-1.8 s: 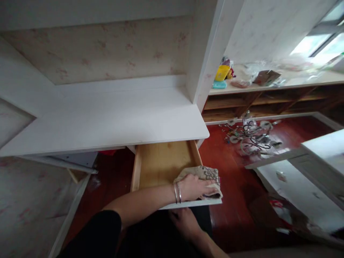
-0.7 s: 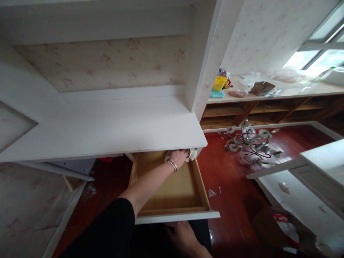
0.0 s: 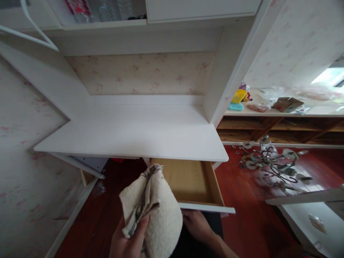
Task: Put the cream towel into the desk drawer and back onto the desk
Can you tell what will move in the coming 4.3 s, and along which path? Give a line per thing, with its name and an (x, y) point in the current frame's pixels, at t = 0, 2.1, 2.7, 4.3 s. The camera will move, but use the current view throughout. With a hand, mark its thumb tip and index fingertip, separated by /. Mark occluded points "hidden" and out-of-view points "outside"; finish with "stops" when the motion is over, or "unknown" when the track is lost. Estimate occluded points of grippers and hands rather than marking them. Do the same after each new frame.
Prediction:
cream towel with dark pattern: (153, 209) hidden (206, 171) (163, 167)
wooden desk drawer with white front: (184, 185) (181, 159) stops
right hand: (182, 216)/(177, 215) (217, 143)/(222, 142) stops

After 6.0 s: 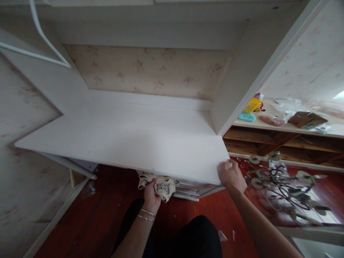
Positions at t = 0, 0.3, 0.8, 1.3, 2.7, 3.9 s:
cream towel with dark pattern: (158, 185) (156, 185) (122, 168) (162, 147) stops
left hand: (157, 178)/(156, 173) (156, 176)/(155, 170) (126, 168)/(119, 160) (171, 163)/(172, 150) (127, 146)/(126, 142) (126, 146)/(126, 142)

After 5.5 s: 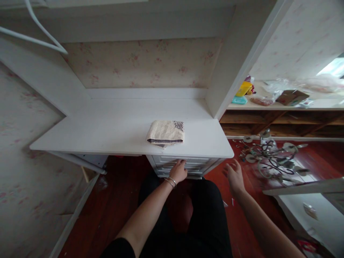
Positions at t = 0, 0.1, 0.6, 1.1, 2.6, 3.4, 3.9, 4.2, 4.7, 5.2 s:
cream towel with dark pattern: (166, 133) (166, 133) (166, 133) (166, 133) (166, 133) (166, 133) (166, 133) (167, 133) (172, 144) (172, 194)
wooden desk drawer with white front: (178, 161) (178, 161) (180, 161) (180, 162) (188, 182) (189, 187) (190, 195) (189, 194) (191, 196) (189, 192)
left hand: (185, 170)/(187, 161) (184, 170)/(187, 162) (186, 167)/(187, 164) (186, 167)/(186, 169) (161, 196)/(159, 204) (159, 202)/(157, 212) (158, 218)/(157, 228) stops
right hand: (226, 164)/(231, 159) (223, 177)/(225, 174) (219, 209)/(219, 208) (224, 190)/(223, 189) (209, 202)/(206, 202) (210, 207)/(208, 210) (166, 149)/(165, 143) (153, 145)/(158, 132) (170, 152)/(165, 145) (170, 215)/(163, 205)

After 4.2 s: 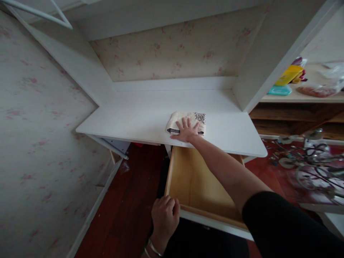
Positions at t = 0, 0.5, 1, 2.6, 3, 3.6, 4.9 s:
cream towel with dark pattern: (187, 124) (192, 135) (189, 184) (215, 163) (218, 186) (199, 192) (208, 161)
right hand: (172, 135)/(177, 123) (190, 143)/(184, 136) (187, 203)/(180, 193) (217, 172)/(204, 159) (226, 206)/(207, 186) (201, 202)/(190, 195) (210, 166)/(200, 155)

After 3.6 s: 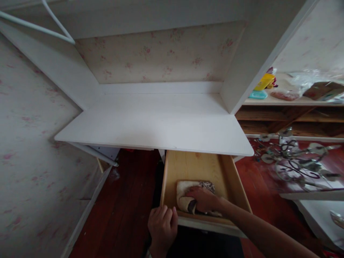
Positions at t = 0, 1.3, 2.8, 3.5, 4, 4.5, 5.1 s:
cream towel with dark pattern: (196, 196) (201, 162) (184, 167) (178, 166) (183, 202) (232, 216) (239, 199)
right hand: (199, 206)/(187, 199) (204, 168)/(194, 157) (183, 175)/(180, 165) (176, 168)/(173, 167) (184, 213)/(184, 210) (236, 220)/(225, 217) (235, 201)/(235, 207)

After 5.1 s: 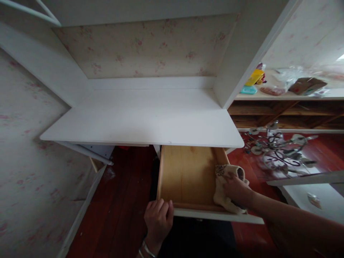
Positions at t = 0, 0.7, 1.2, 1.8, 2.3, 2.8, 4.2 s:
cream towel with dark pattern: (230, 187) (216, 156) (223, 178) (197, 203) (176, 192) (170, 193) (169, 153)
left hand: (170, 202)/(168, 212) (170, 202)/(168, 211) (170, 202)/(168, 212) (168, 206)/(168, 210) (149, 201)/(151, 201) (151, 200)/(153, 203) (152, 197)/(153, 205)
right hand: (227, 190)/(226, 195) (215, 154)/(210, 152) (235, 183)/(223, 179) (205, 209)/(201, 209) (178, 192)/(164, 180) (174, 187)/(164, 182) (173, 152)/(164, 145)

